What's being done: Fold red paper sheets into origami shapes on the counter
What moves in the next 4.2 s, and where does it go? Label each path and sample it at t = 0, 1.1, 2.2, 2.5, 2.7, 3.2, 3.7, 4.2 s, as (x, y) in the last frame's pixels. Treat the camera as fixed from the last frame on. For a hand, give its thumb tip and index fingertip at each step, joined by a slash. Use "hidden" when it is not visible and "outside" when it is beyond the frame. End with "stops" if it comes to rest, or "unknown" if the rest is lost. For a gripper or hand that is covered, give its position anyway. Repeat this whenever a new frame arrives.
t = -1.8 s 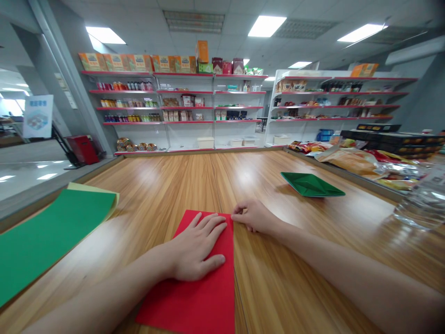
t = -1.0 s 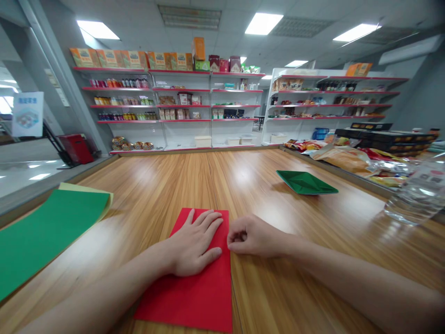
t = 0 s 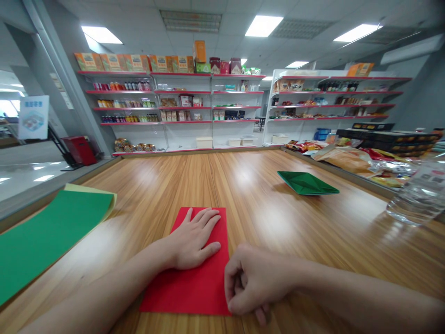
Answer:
red paper sheet: (194, 256) (195, 273) (198, 271) (198, 272) (198, 272) (197, 272) (202, 275) (202, 275)
left hand: (222, 247)/(223, 217) (221, 292)/(238, 255) (218, 295)/(236, 254) (219, 292)/(238, 249) (221, 287)/(238, 248) (227, 265)/(233, 235) (233, 263)/(234, 233) (232, 262)/(233, 232)
right hand: (240, 312)/(233, 315) (246, 251)/(242, 254) (247, 226)/(250, 228) (244, 236)/(245, 238) (245, 242)/(244, 245) (238, 247)/(237, 252) (237, 224)/(237, 231) (240, 235)/(242, 239)

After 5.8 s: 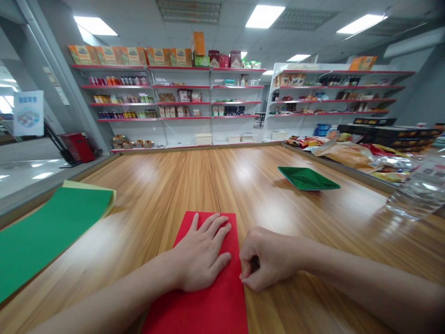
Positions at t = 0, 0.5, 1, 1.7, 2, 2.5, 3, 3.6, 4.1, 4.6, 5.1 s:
left hand: (235, 258)/(233, 227) (228, 244)/(225, 220) unknown
right hand: (254, 281)/(252, 286) (247, 274)/(248, 279) (253, 304)/(248, 306) (238, 219)/(242, 227) (241, 223)/(244, 231) (243, 232)/(247, 238) (245, 236)/(250, 244) (246, 242)/(251, 248) (242, 240)/(245, 247) (238, 233)/(242, 241) (240, 240)/(245, 247)

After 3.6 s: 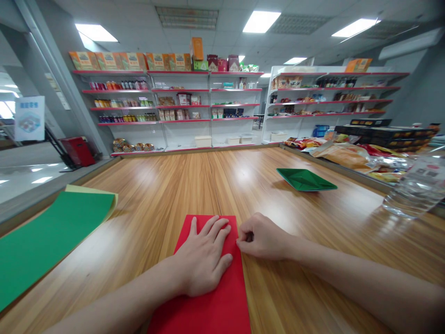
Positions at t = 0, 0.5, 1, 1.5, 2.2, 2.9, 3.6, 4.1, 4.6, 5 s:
red paper sheet: (205, 274) (200, 266) (204, 271) (204, 270) (204, 268) (197, 259) (200, 263) stops
left hand: (235, 256)/(232, 229) (226, 242)/(222, 221) (230, 247)/(225, 225) unknown
right hand: (246, 243)/(251, 248) (241, 241)/(245, 248) (238, 234)/(242, 241) (240, 241)/(245, 248) (243, 245)/(246, 253) (241, 255)/(243, 262) (239, 244)/(242, 252) (248, 264)/(247, 272) (257, 289)/(261, 298) (259, 292)/(266, 296)

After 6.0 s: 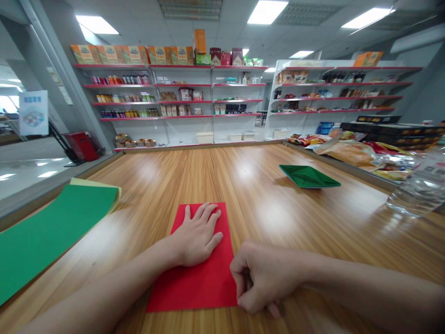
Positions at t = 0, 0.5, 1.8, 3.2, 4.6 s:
red paper sheet: (198, 252) (201, 255) (210, 272) (211, 278) (213, 273)
left hand: (224, 234)/(221, 213) (227, 238)/(226, 216) (240, 264)/(242, 233) (244, 279)/(248, 237) (243, 276)/(245, 237)
right hand: (252, 310)/(247, 306) (255, 316)/(251, 309) (258, 294)/(260, 300) (255, 245)/(257, 248) (247, 210)/(253, 214)

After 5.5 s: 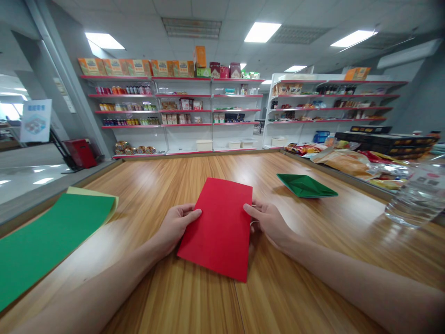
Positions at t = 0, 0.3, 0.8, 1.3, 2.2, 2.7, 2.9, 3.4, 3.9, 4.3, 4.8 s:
red paper sheet: (219, 225) (222, 212) (222, 209) (222, 227) (229, 199) (221, 239) (217, 231) (222, 216) (222, 239) (230, 225) (242, 247)
left hand: (204, 210)/(209, 210) (204, 209)/(205, 215) (205, 217)/(207, 200) (210, 229)/(216, 214) (200, 206)/(211, 209) (207, 219)/(212, 212) (205, 215)/(207, 208) (216, 228)/(217, 219) (209, 218)/(220, 215) (214, 222)/(226, 213) (219, 235)/(229, 235)
right hand: (243, 207)/(238, 204) (239, 215)/(233, 210) (244, 212)/(235, 203) (243, 231)/(229, 218) (246, 208)/(239, 200) unknown

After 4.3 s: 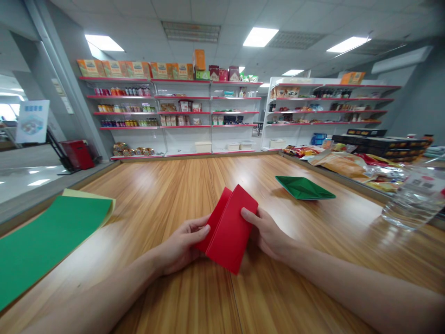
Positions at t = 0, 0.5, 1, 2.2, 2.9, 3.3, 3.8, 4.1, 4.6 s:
red paper sheet: (229, 228) (240, 251) (236, 259) (231, 247) (227, 248) (227, 249) (227, 255) stops
left hand: (212, 225)/(224, 215) (217, 238)/(227, 238) (221, 226)/(229, 219) (209, 217)/(216, 212) (215, 216)/(220, 216) (216, 217)/(219, 218) (217, 218)/(221, 221) (214, 216)/(222, 221) (217, 218)/(225, 222)
right hand: (243, 209)/(237, 207) (237, 225)/(233, 214) (235, 231)/(239, 200) (233, 250)/(222, 216) (229, 234)/(226, 213) (228, 235)/(223, 222) (230, 226)/(224, 230) stops

